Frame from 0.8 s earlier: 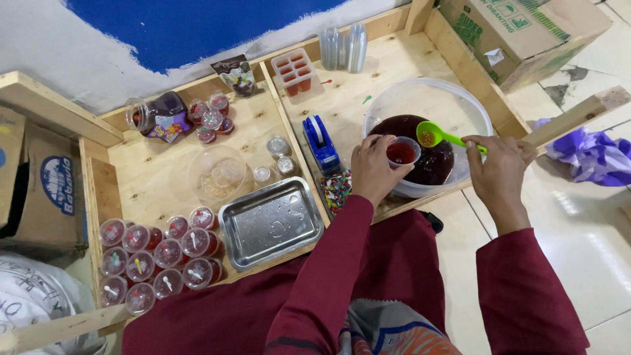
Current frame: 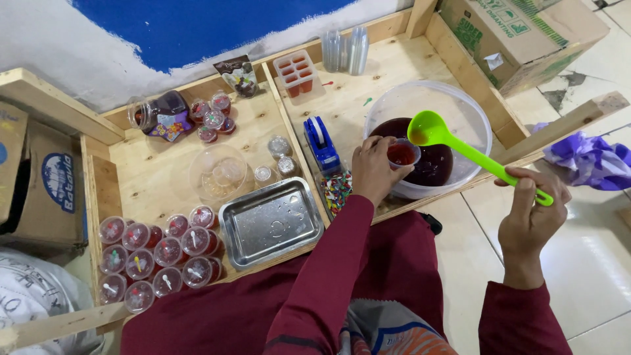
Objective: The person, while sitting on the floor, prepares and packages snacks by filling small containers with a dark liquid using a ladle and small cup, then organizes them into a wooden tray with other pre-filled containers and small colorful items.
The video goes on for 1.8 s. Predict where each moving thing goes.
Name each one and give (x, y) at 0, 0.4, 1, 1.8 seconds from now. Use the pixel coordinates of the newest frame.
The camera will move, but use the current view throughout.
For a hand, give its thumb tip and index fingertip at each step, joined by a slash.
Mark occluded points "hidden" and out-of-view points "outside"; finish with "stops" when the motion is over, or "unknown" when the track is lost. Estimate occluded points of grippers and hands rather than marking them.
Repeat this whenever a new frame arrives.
green plastic ladle: (463, 150) (447, 157) (447, 148) (460, 147)
right hand: (531, 179)/(509, 173) (490, 206)/(477, 205) (462, 156)/(460, 158) (523, 179)/(501, 172)

